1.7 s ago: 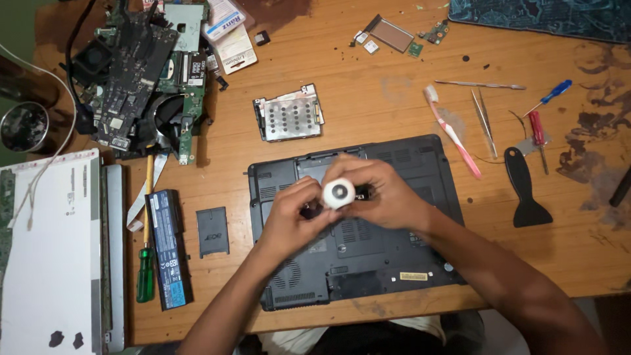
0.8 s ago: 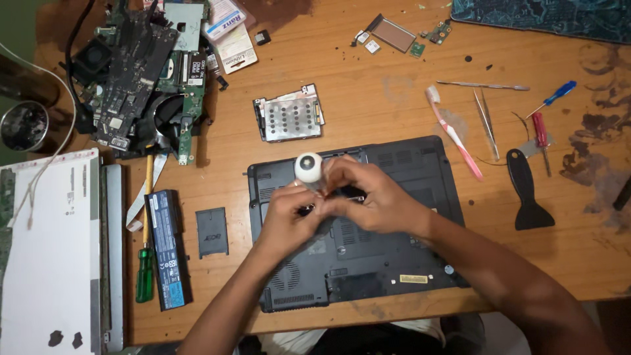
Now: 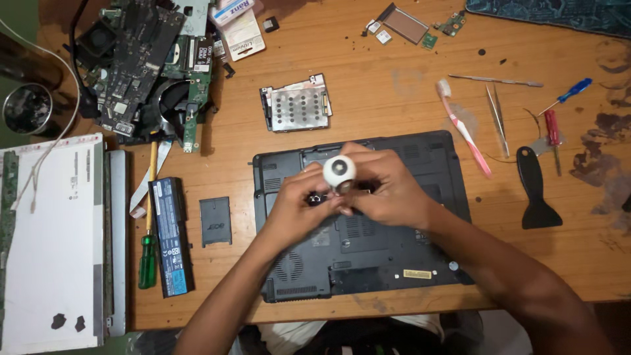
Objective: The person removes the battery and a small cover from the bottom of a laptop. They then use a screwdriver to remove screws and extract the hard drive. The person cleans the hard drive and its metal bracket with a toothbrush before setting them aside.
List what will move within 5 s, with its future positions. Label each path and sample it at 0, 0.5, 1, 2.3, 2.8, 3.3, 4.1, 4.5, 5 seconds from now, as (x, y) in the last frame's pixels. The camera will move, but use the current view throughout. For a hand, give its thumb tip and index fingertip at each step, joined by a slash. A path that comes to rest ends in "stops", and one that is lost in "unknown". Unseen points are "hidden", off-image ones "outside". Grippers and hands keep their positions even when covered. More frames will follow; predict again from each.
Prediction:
stars-and-stripes screwdriver: (340, 177) (334, 189) (340, 195) (359, 259) (335, 261) (337, 273) (332, 256) (336, 260) (339, 224)
left hand: (342, 201)/(335, 198) (345, 206)/(339, 190) (349, 224)/(353, 222) (348, 250)/(349, 240) (351, 255)/(350, 244) (353, 267)/(354, 243) (349, 266)/(348, 245) (350, 260)/(341, 241) (341, 245)/(341, 237)
right hand: (335, 198)/(325, 186) (338, 203)/(339, 188) (356, 212)/(352, 214) (346, 266)/(350, 250) (347, 245)/(336, 251) (342, 262)/(337, 257) (340, 254)/(335, 244) (342, 255)/(334, 240) (347, 239)/(337, 227)

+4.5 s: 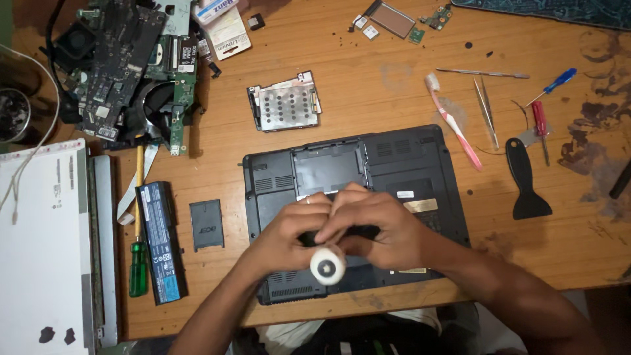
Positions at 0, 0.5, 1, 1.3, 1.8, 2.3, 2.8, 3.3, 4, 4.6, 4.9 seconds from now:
stars-and-stripes screwdriver: (328, 261) (330, 225) (354, 174) (459, 99) (507, 92) (539, 86) (520, 117) (374, 182) (347, 182) (341, 181) (305, 195)
left hand: (343, 260)/(333, 242) (333, 246)/(333, 238) (318, 205)/(318, 196) (328, 216)/(328, 191) (323, 215)/(325, 197) (327, 221)/(328, 195) (328, 218)/(330, 193) (329, 220)/(333, 195) (336, 208)/(336, 190) (338, 207)/(333, 190) (336, 210)/(324, 193)
right hand: (334, 257)/(325, 241) (339, 240)/(328, 229) (354, 204)/(341, 177) (452, 119)/(455, 90) (516, 114)/(521, 87) (540, 106)/(561, 84) (499, 118)/(506, 111) (369, 198)/(348, 197) (328, 212)/(324, 186) (337, 198)/(333, 193) (328, 208)/(321, 187)

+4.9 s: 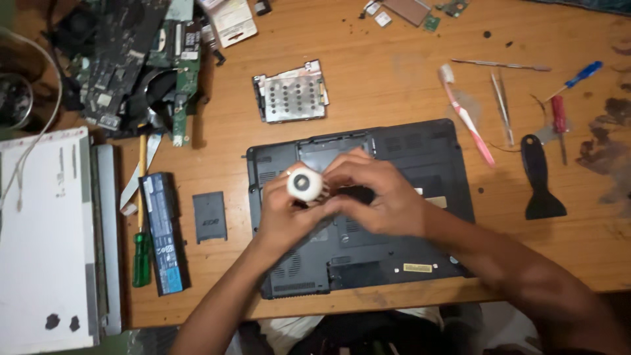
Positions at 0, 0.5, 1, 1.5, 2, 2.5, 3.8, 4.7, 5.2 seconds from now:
stars-and-stripes screwdriver: (310, 190) (521, 71) (552, 138) stops
pink and white toothbrush: (466, 116) (466, 116) (466, 116) (466, 116) (466, 116) (466, 116) (466, 116) (472, 111) (507, 136)
metal tweezers: (503, 108) (503, 108) (503, 108) (503, 108) (503, 108) (503, 108) (503, 108) (485, 136) (522, 160)
thin metal spudger: (501, 65) (501, 65) (501, 65) (561, 61) (619, 58) (619, 123) hidden (597, 152) (597, 152)
small blue screwdriver: (576, 80) (576, 80) (576, 80) (589, 69) (600, 60) hidden hidden (595, 172) (595, 172)
small red screwdriver: (560, 123) (560, 123) (560, 123) (572, 134) (584, 143) (587, 155) stops
left hand: (340, 206)/(328, 188) (337, 191)/(325, 183) (336, 191)/(327, 186) (334, 191)/(327, 186) (336, 192)/(327, 186) (339, 194)/(332, 188) (342, 198)/(333, 191) (341, 201)/(334, 194) (306, 174)/(302, 173)
right hand: (332, 204)/(325, 182) (512, 102)/(516, 97) (546, 126)/(556, 129) (528, 58)/(527, 58) (594, 77)/(592, 79) (602, 145)/(603, 146) (554, 124)/(567, 123) (474, 139)/(492, 147) (451, 154)/(436, 169)

